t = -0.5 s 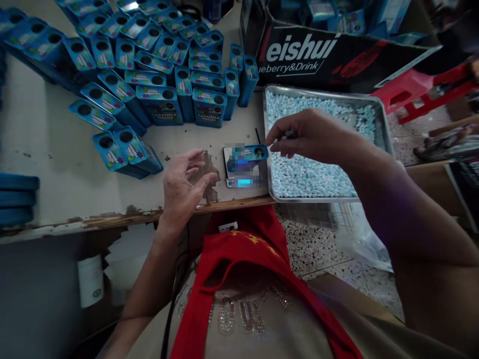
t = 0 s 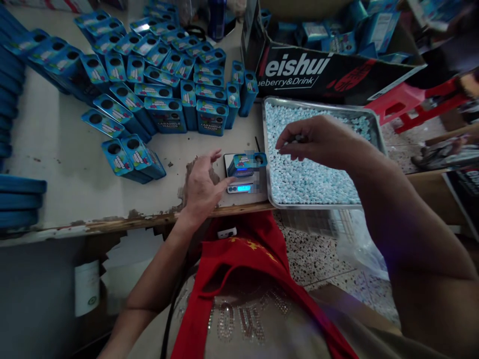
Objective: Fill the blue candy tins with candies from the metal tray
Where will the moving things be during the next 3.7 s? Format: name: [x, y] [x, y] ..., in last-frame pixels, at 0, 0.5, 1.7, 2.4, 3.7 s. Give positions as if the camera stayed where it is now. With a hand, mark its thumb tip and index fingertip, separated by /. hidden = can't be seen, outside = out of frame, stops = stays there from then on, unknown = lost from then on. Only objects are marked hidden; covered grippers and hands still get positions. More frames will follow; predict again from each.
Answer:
blue candy tin: [249, 164] [283, 138] [251, 163] [251, 163] [233, 145]
left hand: [235, 176]/[222, 151] [275, 152]/[297, 152] [221, 150]/[210, 138] [249, 167]/[249, 131] [235, 164]/[251, 153]
right hand: [276, 152]/[279, 153] [294, 136]/[285, 144] [303, 159]/[302, 157] [287, 151]/[287, 150] [250, 160]/[252, 159]

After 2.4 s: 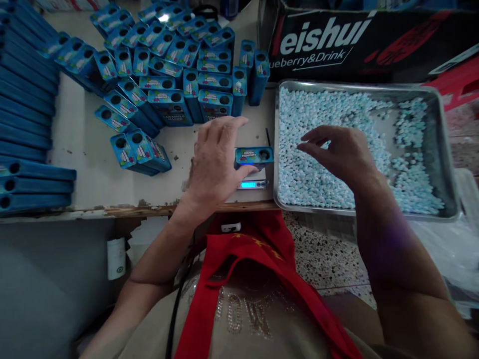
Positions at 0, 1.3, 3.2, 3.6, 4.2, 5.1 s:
blue candy tin: [253, 158] [230, 139] [3, 160] stops
left hand: [251, 164]/[248, 123] [235, 160]/[253, 147] unknown
right hand: [299, 145]/[300, 143] [250, 157]/[252, 155] [281, 159]/[282, 154] [294, 175]/[288, 163] [292, 162]/[298, 162] [287, 162]/[280, 143]

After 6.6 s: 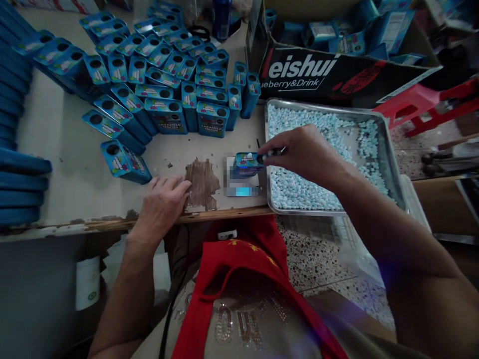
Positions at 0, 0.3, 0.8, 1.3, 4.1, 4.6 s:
blue candy tin: [249, 164] [249, 164] [249, 163] [251, 162] [1, 153] [1, 153]
left hand: [184, 191]/[190, 189] [194, 177]/[196, 175] [240, 157]/[241, 152] [251, 152]/[251, 154] [178, 204]/[175, 198] [181, 203]/[176, 198]
right hand: [260, 158]/[256, 158] [281, 146]/[283, 139] [305, 164]/[311, 161] [276, 149]/[277, 153] unknown

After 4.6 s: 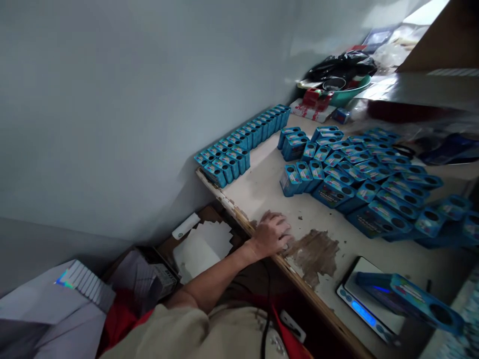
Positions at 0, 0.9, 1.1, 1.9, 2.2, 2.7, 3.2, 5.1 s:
blue candy tin: [408, 299] [408, 299] [408, 299] [408, 299] [408, 299] [408, 299] [422, 289] hidden
left hand: [290, 238]/[289, 231] [296, 224]/[293, 218] [297, 224]/[294, 218] [310, 230]/[310, 221] [312, 230]/[313, 220] [376, 264]/[380, 240] [409, 294]/[431, 274] [318, 188]/[311, 175]

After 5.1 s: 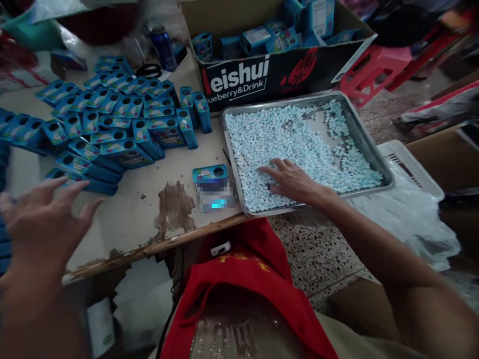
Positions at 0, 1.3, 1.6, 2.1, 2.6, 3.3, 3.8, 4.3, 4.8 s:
blue candy tin: [211, 179] [211, 179] [211, 179] [210, 180] [218, 176] outside outside hidden hidden
blue candy tin: [86, 168] [86, 168] [86, 168] [86, 168] [86, 168] [91, 179] [107, 178] [195, 180] [206, 180]
blue candy tin: [79, 182] [79, 182] [79, 182] [79, 182] [79, 182] [79, 182] [91, 186] [130, 191] [147, 181]
left hand: [106, 191]/[96, 181] [181, 205]/[184, 190] [198, 194]/[191, 173] [199, 174]/[199, 175] [225, 183]/[226, 168] outside [124, 192]/[79, 160] [150, 204]/[140, 172] [158, 198]/[161, 165]
right hand: [271, 182]/[260, 169] [237, 166]/[243, 168] [212, 166]/[221, 166] [236, 160]/[245, 166] [245, 150]/[256, 167] [83, 167]/[82, 171] [98, 180]/[101, 185] [180, 181]/[189, 187] [195, 171]/[209, 175]

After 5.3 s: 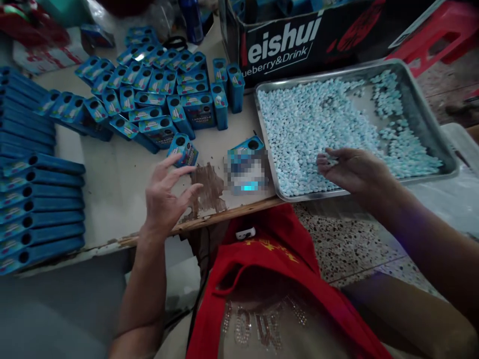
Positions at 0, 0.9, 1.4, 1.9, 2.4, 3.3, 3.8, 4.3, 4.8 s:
left hand: [196, 181]/[192, 167] [207, 183]/[206, 165] [195, 187]/[195, 170] [194, 188]/[196, 176] [214, 189]/[216, 174] [209, 186]/[212, 172] [206, 190]/[208, 178] [217, 200]/[224, 191] [203, 210]/[209, 201]

